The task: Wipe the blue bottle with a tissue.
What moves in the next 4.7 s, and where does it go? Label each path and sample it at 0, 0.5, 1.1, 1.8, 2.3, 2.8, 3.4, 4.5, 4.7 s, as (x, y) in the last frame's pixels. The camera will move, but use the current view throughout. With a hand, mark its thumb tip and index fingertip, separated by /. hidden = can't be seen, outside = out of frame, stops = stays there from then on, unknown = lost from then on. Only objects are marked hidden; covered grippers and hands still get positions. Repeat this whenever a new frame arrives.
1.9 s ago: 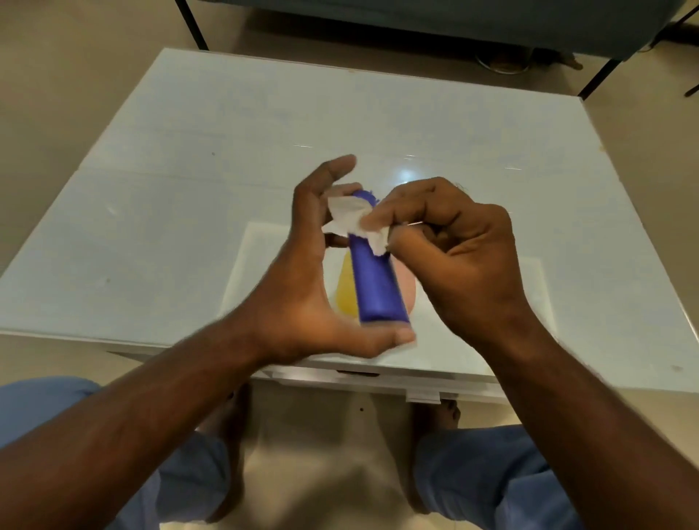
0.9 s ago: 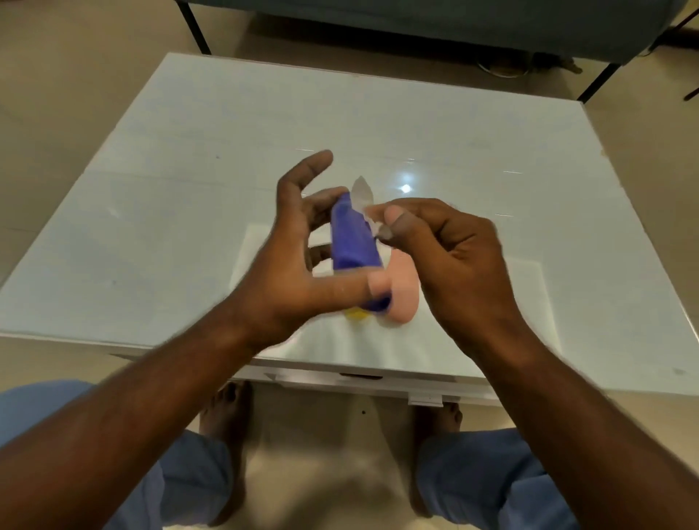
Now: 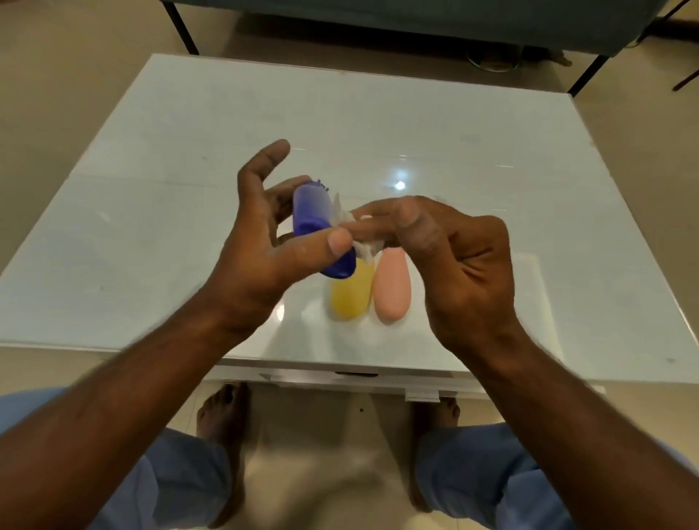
blue lotion bottle: (320, 224) (359, 272) (363, 281) (325, 231) (332, 234) (392, 178) (350, 198) (317, 322) (287, 268)
white tissue: (352, 225) (331, 218) (351, 242) (342, 177) (333, 195) (388, 223) (332, 203) (322, 252) (296, 302)
left hand: (357, 250)/(293, 150) (399, 323)/(339, 182) (403, 310)/(340, 176) (341, 225)/(311, 170) (353, 223)/(323, 177) (330, 209)/(339, 205) (307, 195)/(309, 202) (326, 209)/(344, 247) (272, 159)/(293, 207)
right hand: (403, 207)/(362, 203) (384, 203)/(341, 210) (405, 196)/(350, 229) (388, 199)/(349, 188) (332, 259)/(348, 201) (404, 181)/(397, 179) (348, 237)/(346, 188) (336, 258)/(334, 238) (320, 298)/(315, 276)

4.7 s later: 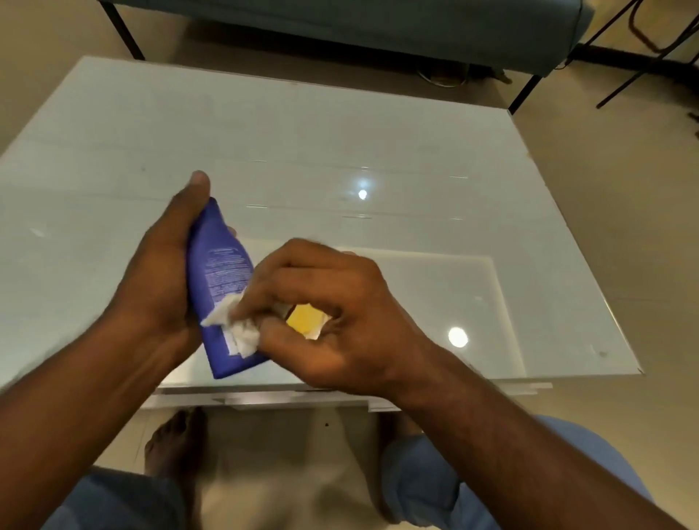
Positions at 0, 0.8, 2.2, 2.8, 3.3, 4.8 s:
blue lotion bottle: (225, 286) (226, 287) (266, 220) (300, 239) (281, 242) (279, 245)
white tissue: (235, 322) (231, 325) (342, 206) (326, 207) (313, 208) (313, 241)
left hand: (202, 172)/(229, 221) (208, 172)/(233, 219) (170, 163)/(199, 176) (293, 267)/(290, 209) (287, 261)/(277, 209) (280, 264)/(266, 233)
right hand: (261, 317)/(255, 293) (255, 322)/(249, 306) (361, 202)/(347, 198) (299, 258)/(313, 210) (321, 233)/(318, 211) (310, 255)/(306, 240)

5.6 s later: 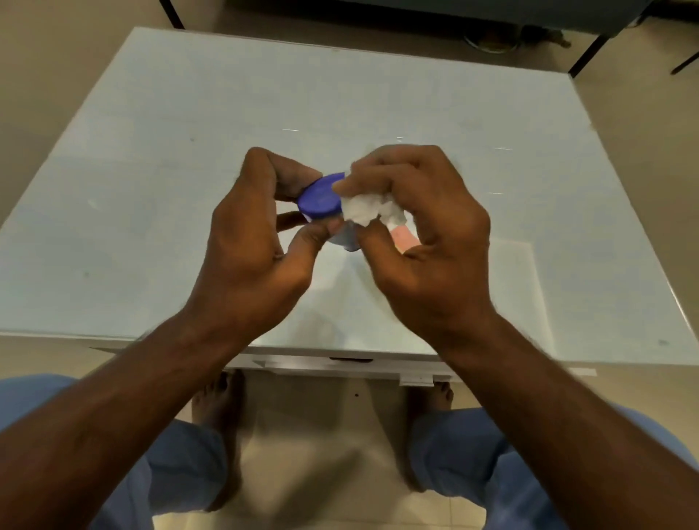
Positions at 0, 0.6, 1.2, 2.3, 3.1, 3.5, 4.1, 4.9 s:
blue lotion bottle: (330, 208) (308, 176) (288, 230) (293, 227) (297, 225) (283, 218) stops
white tissue: (370, 208) (391, 212) (346, 268) (365, 253) (385, 238) (380, 245) (391, 194) (446, 238)
small yellow bottle: (393, 275) (393, 275) hidden hidden (401, 283) (384, 287) (363, 251) (355, 263)
left hand: (338, 217)/(310, 179) (298, 177)/(262, 137) (281, 188)/(270, 177) (335, 292)/(297, 204) (345, 274)/(317, 198) (378, 283)/(362, 241) (374, 248)/(367, 216) (369, 258)/(339, 202)
right hand: (363, 211)/(360, 185) (375, 206)/(371, 194) (343, 273)/(329, 257) (364, 256)/(348, 245) (403, 236)/(389, 231) (397, 251)/(382, 242) (398, 198)/(379, 180) (475, 228)/(449, 229)

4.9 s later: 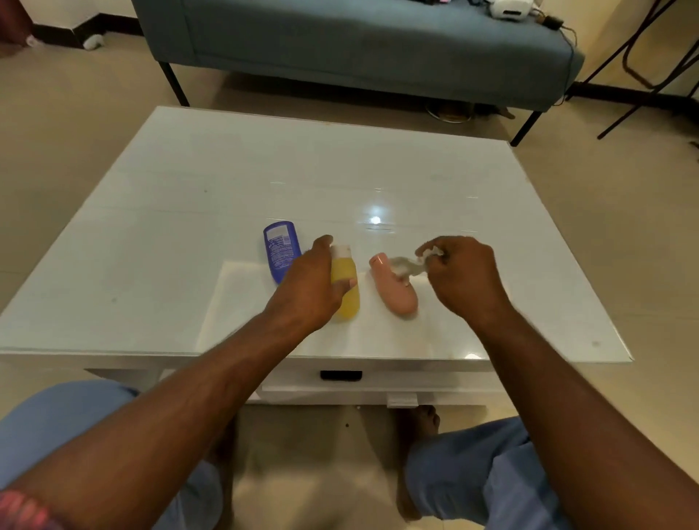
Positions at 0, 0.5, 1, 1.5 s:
white tissue: (415, 262) (419, 264) (422, 312) hidden
small yellow bottle: (344, 284) (354, 274) (345, 275) (345, 275)
small pink bottle: (394, 287) (394, 287) (394, 287) (381, 268)
left hand: (355, 280)/(330, 237) (359, 262)/(351, 233) (320, 278)/(307, 236) (309, 288)/(306, 236)
right hand: (436, 254)/(417, 255) (434, 267)/(419, 269) (437, 315)/(431, 272) (382, 298)/(374, 250)

